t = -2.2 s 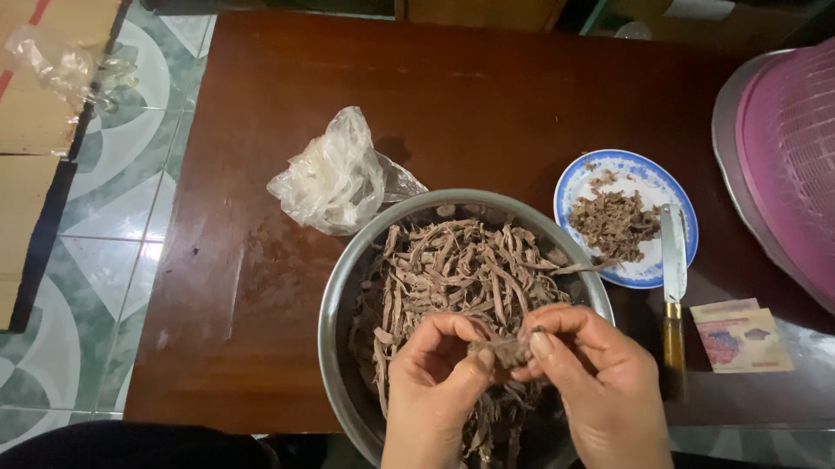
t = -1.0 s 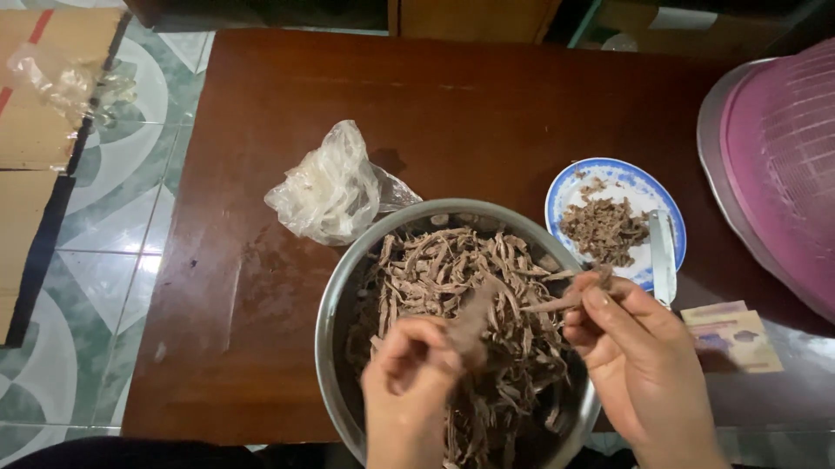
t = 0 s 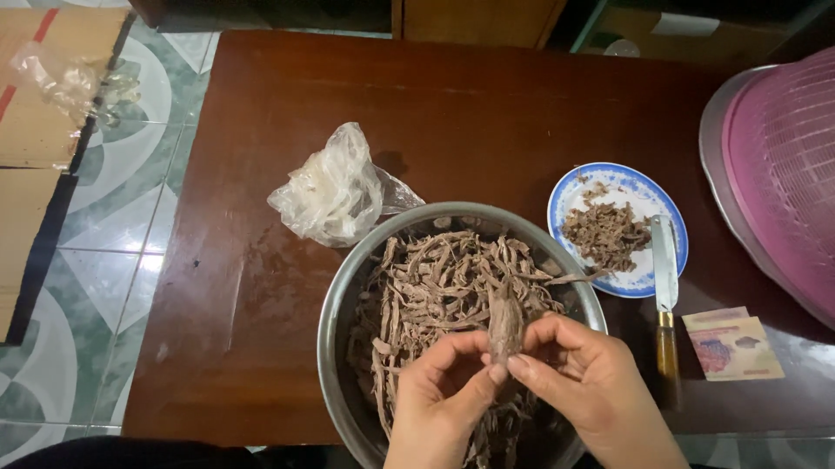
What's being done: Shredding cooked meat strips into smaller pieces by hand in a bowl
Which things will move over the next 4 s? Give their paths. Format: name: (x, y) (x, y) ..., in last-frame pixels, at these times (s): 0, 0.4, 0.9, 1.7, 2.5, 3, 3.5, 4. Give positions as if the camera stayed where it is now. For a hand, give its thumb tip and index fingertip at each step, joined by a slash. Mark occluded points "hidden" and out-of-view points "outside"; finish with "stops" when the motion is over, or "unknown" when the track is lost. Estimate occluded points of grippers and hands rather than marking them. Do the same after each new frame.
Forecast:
chunk of cooked brown meat: (505, 328) (501, 338) (489, 346) (494, 351) (506, 368) (513, 381) (506, 370) (504, 375)
left hand: (504, 366)/(503, 347) (492, 354)/(480, 350) (475, 350)/(476, 339) (493, 365)/(501, 349) (511, 390)/(501, 374) (510, 389)/(501, 383) (501, 372)/(492, 371) (475, 349)/(475, 346)
right hand: (512, 362)/(517, 366) (530, 354)/(520, 293) (513, 357)/(500, 363) (512, 362)/(494, 343) (516, 385)/(506, 366) (531, 382)/(521, 378) (523, 369)/(513, 366) (517, 368)/(503, 337)

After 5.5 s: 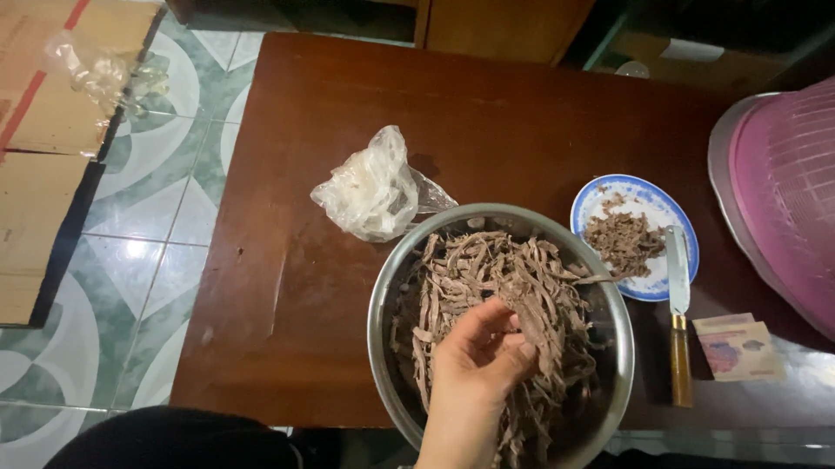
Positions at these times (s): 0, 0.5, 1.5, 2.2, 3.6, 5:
chunk of cooked brown meat: (536, 332) (548, 348) (536, 337) (523, 347) (533, 359) (575, 367)
left hand: (527, 345)/(513, 306) (531, 345)/(547, 322) (536, 347)/(530, 340) (523, 357)/(525, 349) (529, 372)/(527, 360) (586, 402)/(570, 394)

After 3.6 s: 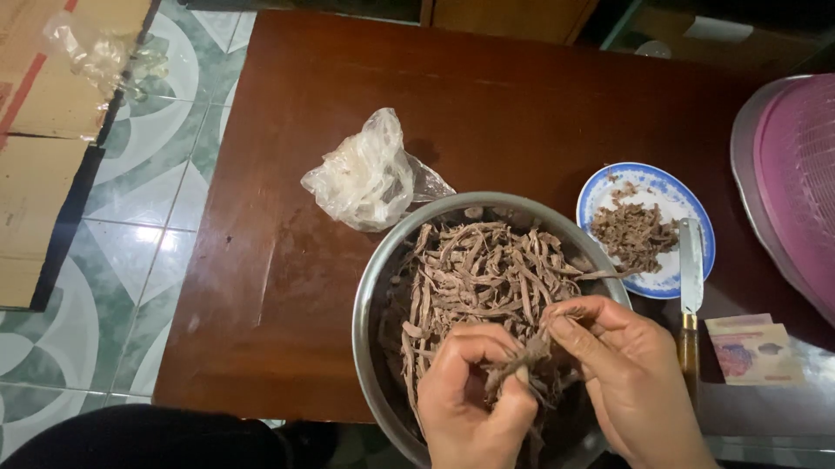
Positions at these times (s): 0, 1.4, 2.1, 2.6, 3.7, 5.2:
chunk of cooked brown meat: (522, 362) (566, 372) (539, 335) (526, 343) (528, 359) (541, 338)
left hand: (515, 377)/(512, 364) (576, 412)/(558, 403) (544, 356)/(552, 358) (525, 348)/(514, 361) (535, 353)/(509, 379) (544, 357)/(538, 348)
right hand: (559, 324)/(547, 319) (574, 312)/(563, 305) (567, 318)/(549, 327) (547, 354)/(525, 331) (537, 379)/(528, 370) (558, 341)/(547, 327)

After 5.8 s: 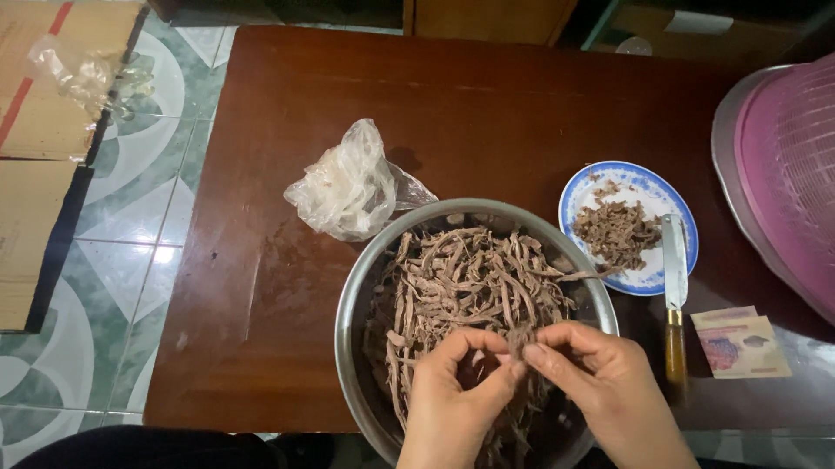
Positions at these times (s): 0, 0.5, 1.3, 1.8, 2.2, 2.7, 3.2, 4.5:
chunk of cooked brown meat: (519, 345) (515, 359) (515, 379) (512, 376) (517, 373) (519, 363) (521, 365) (520, 388)
left hand: (524, 362)/(512, 355) (516, 365)/(506, 370) (508, 360)/(502, 345) (502, 359)/(491, 341) (502, 356)/(489, 341) (512, 359)/(496, 349) (515, 361)/(502, 351) (509, 389)/(499, 371)
right hand: (528, 352)/(523, 361) (524, 360)/(521, 375) (575, 306)/(559, 330) (564, 320)/(561, 342) (575, 398)/(593, 415) (562, 406)/(557, 397) (523, 373)/(519, 380) (530, 384)/(520, 392)

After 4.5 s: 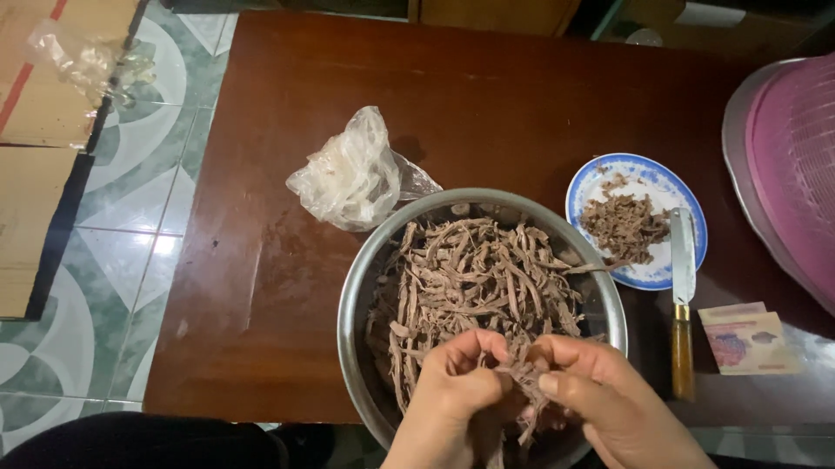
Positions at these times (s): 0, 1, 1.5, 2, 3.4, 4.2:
chunk of cooked brown meat: (524, 380) (511, 357) (520, 373) (521, 355) stops
left hand: (513, 382)/(503, 363) (514, 363)/(500, 349) (514, 401)/(502, 384) (515, 353)/(502, 351) (520, 361)/(509, 365) (519, 358)/(515, 358)
right hand: (534, 376)/(524, 384) (523, 373)/(524, 357) (538, 391)/(543, 381) (533, 362)/(528, 355) (540, 348)/(534, 342) (562, 330)/(535, 298)

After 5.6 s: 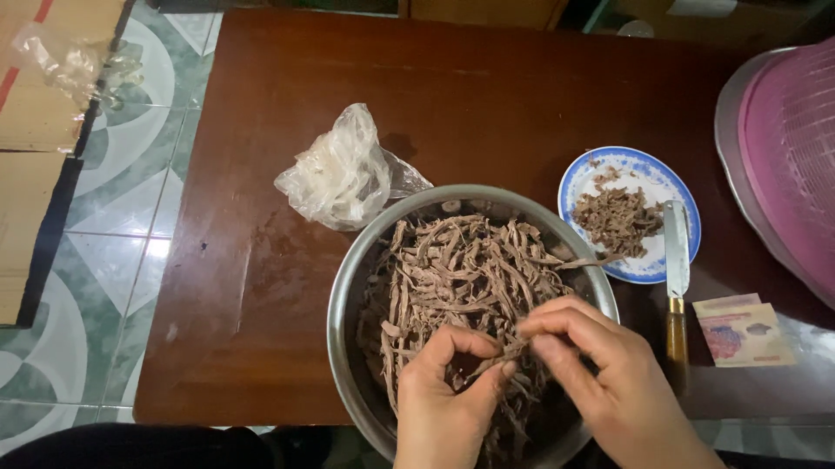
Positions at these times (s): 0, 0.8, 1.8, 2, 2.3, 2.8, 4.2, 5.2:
chunk of cooked brown meat: (504, 358) (507, 358) (506, 340) (471, 338) (464, 357) (493, 333) (517, 351) (500, 339)
left hand: (511, 363)/(493, 358) (497, 347)/(492, 346) (489, 341)/(490, 342) (456, 334)/(459, 331) (456, 317)/(453, 313) (484, 337)/(465, 292) (517, 361)/(514, 360) (491, 342)/(489, 343)
right hand: (530, 347)/(522, 343) (522, 359)/(517, 355) (563, 304)/(543, 314) (600, 292)/(578, 298) (565, 311)/(541, 286) (516, 367)/(504, 363) (531, 352)/(512, 349) (517, 363)/(501, 334)

